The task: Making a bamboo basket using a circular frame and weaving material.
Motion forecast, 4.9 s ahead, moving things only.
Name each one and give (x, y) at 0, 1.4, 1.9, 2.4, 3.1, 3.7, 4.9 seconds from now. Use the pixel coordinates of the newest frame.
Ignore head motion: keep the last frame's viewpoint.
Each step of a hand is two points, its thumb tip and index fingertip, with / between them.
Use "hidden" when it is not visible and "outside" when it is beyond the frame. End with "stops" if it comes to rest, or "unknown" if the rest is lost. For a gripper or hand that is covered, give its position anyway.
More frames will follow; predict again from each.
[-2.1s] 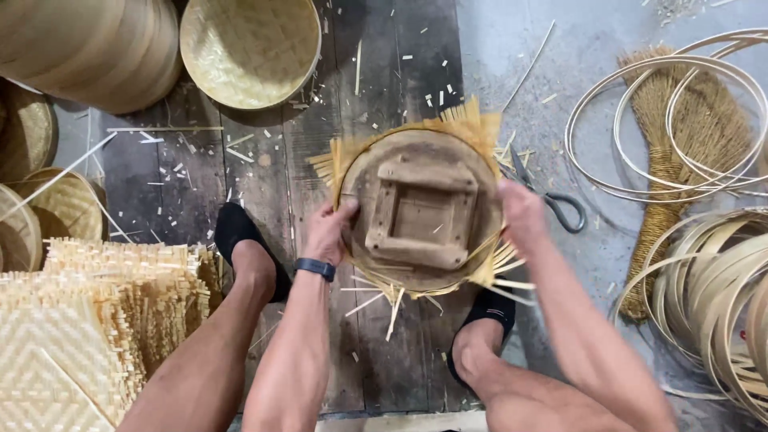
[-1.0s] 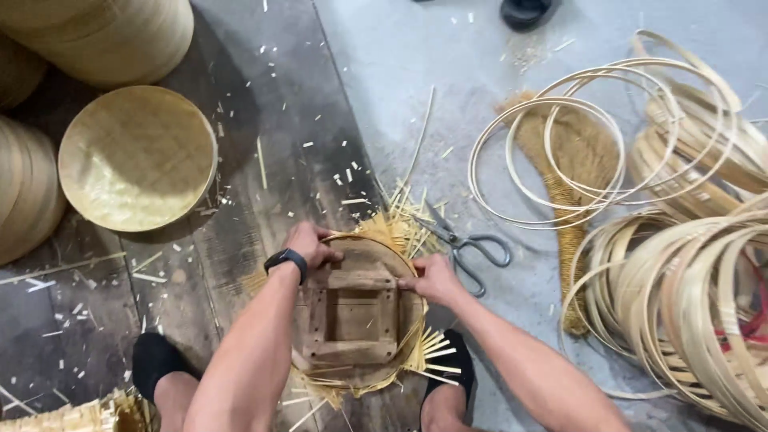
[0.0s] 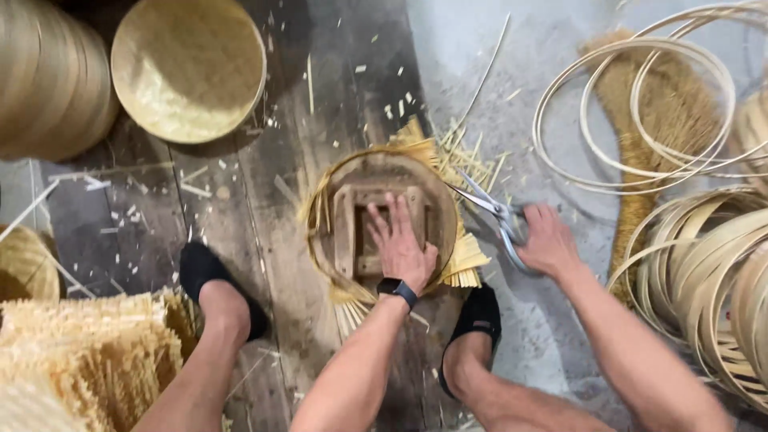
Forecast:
round wooden mold: (382, 226) (367, 236) (373, 241) (376, 244) (377, 245) (368, 248) (365, 238)
round woven bamboo basket: (382, 224) (372, 236) (376, 239) (378, 244) (377, 245) (369, 248) (366, 237)
metal scissors: (502, 214) (458, 191) (453, 193) (450, 195) (472, 205) (442, 196) (463, 205)
left hand: (429, 248)/(393, 199) (392, 284)/(408, 225) (430, 245)/(377, 216) (424, 273)/(391, 222) (400, 306)/(400, 239) (431, 248)/(366, 211) (399, 293)/(395, 224)
right hand: (500, 237)/(522, 215) (459, 205)/(474, 182) (455, 214)/(473, 188) (468, 212)/(477, 191) (486, 214)/(493, 205) (454, 216)/(474, 180) (478, 223)/(485, 207)

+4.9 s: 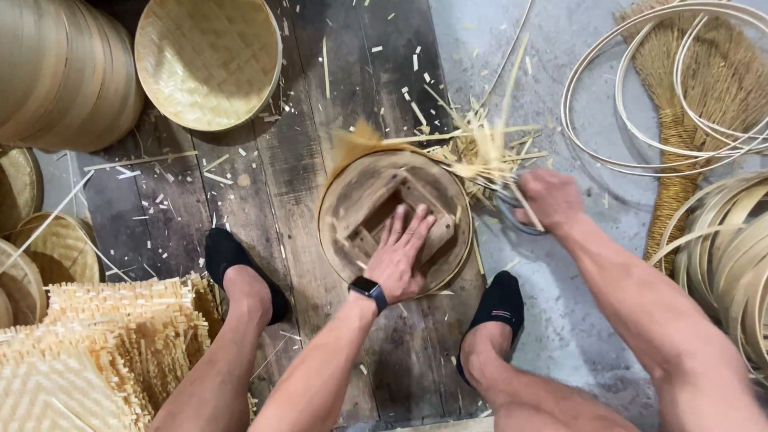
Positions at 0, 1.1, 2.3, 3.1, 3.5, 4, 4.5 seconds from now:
round wooden mold: (395, 221) (402, 223) (397, 231) (399, 235) stops
round woven bamboo basket: (395, 221) (402, 223) (396, 231) (400, 235) (404, 237) (406, 235) (396, 240)
metal scissors: (498, 188) (500, 187) (475, 185) (523, 156) (534, 174) stops
left hand: (428, 278)/(425, 208) (452, 260)/(417, 206) (404, 302)/(421, 240) (412, 264)/(418, 246) (443, 162)/(437, 158) (409, 152)/(395, 156) (336, 205)/(332, 206)
right hand: (514, 208)/(523, 190) (506, 195)/(522, 184) (494, 194)/(506, 173) (529, 188)/(545, 178) (476, 227)/(477, 225) (467, 267)/(479, 252) (501, 214)/(512, 215)

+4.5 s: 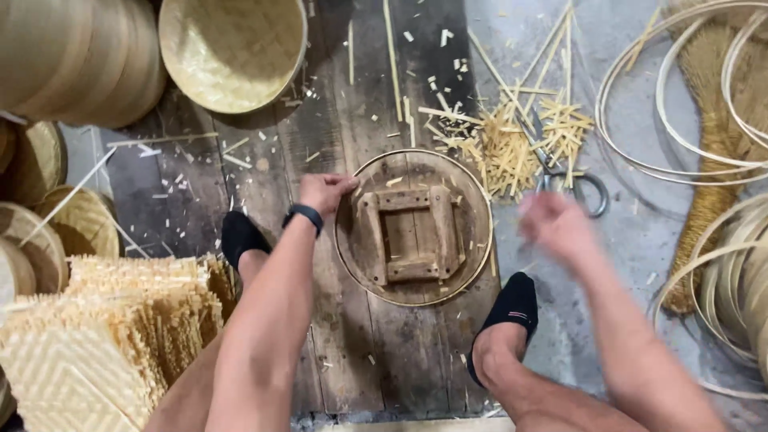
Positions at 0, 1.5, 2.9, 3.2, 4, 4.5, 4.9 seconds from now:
round wooden mold: (413, 228) (464, 212) (472, 253) (440, 213) (450, 218) (421, 213) (421, 213)
round woven bamboo basket: (413, 227) (420, 187) (402, 186) (292, 65) (232, 66) stops
square woven bamboo mat: (74, 372) (74, 372) (74, 372) (74, 372) (74, 372) (74, 372) outside
left hand: (355, 188)/(350, 188) (379, 260)/(362, 222) (414, 284)/(431, 253) (304, 164)/(313, 151) (234, 149)/(217, 115) (178, 378)/(159, 388) (172, 377)/(150, 372)
right hand: (524, 206)/(535, 209) (502, 211)/(478, 192) (500, 261)/(463, 274) (508, 261)/(478, 270) (518, 260)/(490, 270) (466, 284)/(451, 298) (480, 281)/(465, 291)

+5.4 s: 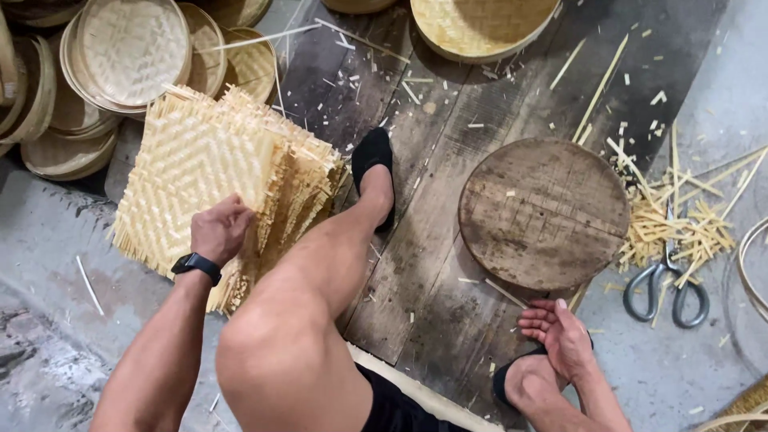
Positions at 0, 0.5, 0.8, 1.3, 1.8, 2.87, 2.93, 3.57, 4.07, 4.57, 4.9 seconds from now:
square woven bamboo mat: (196, 186) (154, 110) (546, 84) (523, 221) (533, 215) (567, 213) (567, 213) (562, 210) (563, 216) (629, 253) (553, 214)
square woven bamboo mat: hidden (217, 177) (217, 177) (217, 177) (217, 177) (207, 162) (248, 182) stops
thin bamboo strip: (230, 201) (230, 201) (230, 201) (230, 201) (230, 201) (230, 201) (230, 201) (449, 106) hidden hidden hidden
left hand: (251, 213)/(246, 210) (111, 87)/(126, 94) (447, 185)/(468, 168) (471, 189)/(464, 159) (456, 200)/(436, 180) (470, 155)/(458, 157) (469, 156)/(456, 159) (475, 126)/(467, 136) (513, 160)/(477, 131) (585, 301)/(593, 293) (475, 196)/(469, 189)
right hand: (561, 301)/(534, 305) (568, 304)/(537, 304) (589, 309)/(556, 307) (602, 287)/(600, 282) (605, 285)/(604, 282) (620, 275)/(655, 270) (608, 266)/(650, 250) (541, 254)/(560, 217) (543, 260)/(564, 222) stops

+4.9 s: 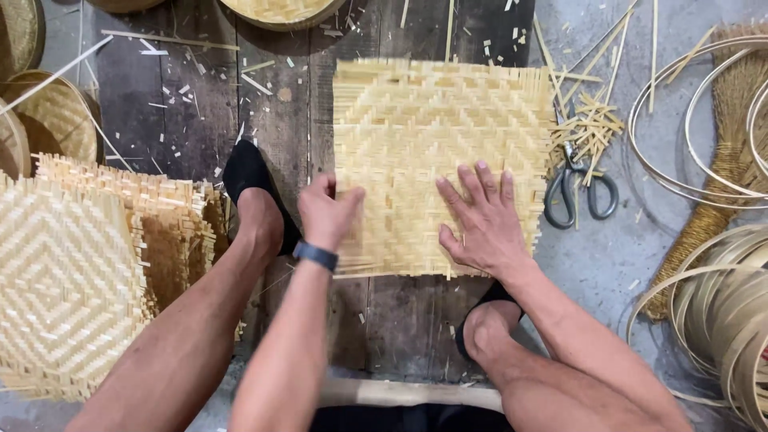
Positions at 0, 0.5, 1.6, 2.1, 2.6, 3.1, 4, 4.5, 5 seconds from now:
thin bamboo hoop: (714, 120) (714, 120) hidden (450, 121) (446, 149) (444, 160) (446, 165) (448, 172) (454, 155)
left hand: (352, 185)/(343, 180) (359, 189)/(341, 180) (653, 120)/(682, 10) (312, 154)/(329, 135) (342, 152)/(337, 140) (358, 168)/(344, 156) (365, 177)/(354, 170) (363, 187)/(354, 180) (442, 67)/(435, 68)
right hand: (442, 229)/(441, 180) (626, 169)/(652, 151) unknown

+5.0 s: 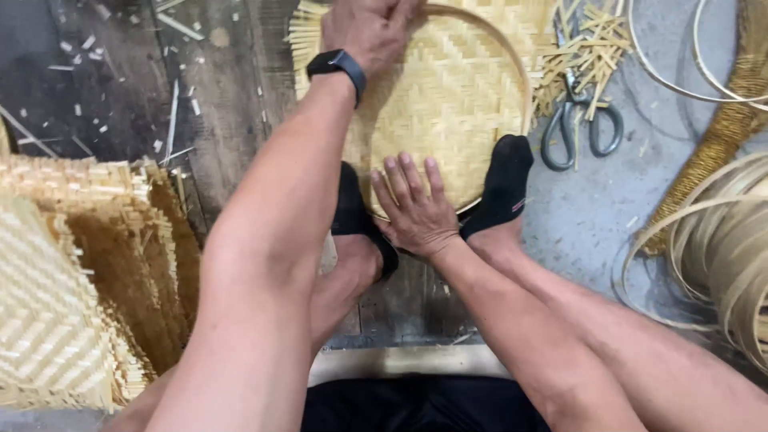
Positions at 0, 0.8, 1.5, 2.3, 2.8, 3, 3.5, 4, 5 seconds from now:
metal scissors: (572, 101) (572, 101) (572, 101) (572, 101) (572, 101) (572, 101) (567, 116) (550, 161) (535, 136)
square woven bamboo mat: (438, 108) (438, 108) (410, 131) (404, 158) (413, 131) (432, 79) (431, 143) (421, 145) (420, 148)
thin bamboo hoop: (434, 110) (422, 122) (407, 134) (406, 176) (413, 133) (433, 74) (428, 143) (420, 145) (419, 147)
left hand: outside (404, 3)/(388, 26) (323, 39)/(322, 51) (491, 250)/(515, 232) (303, 91)/(306, 99) (247, 92)/(285, 91) (340, 88)/(309, 88) (478, 137)/(408, 91) (471, 167)/(445, 93)
right hand: (377, 214)/(376, 169) (487, 13)/(490, 20) (501, 53)/(500, 60) (514, 166)/(520, 147) (491, 138)/(496, 145) (590, 108)/(561, 95) (555, 144)/(555, 136) (544, 202)/(548, 186) (543, 147)/(557, 136)

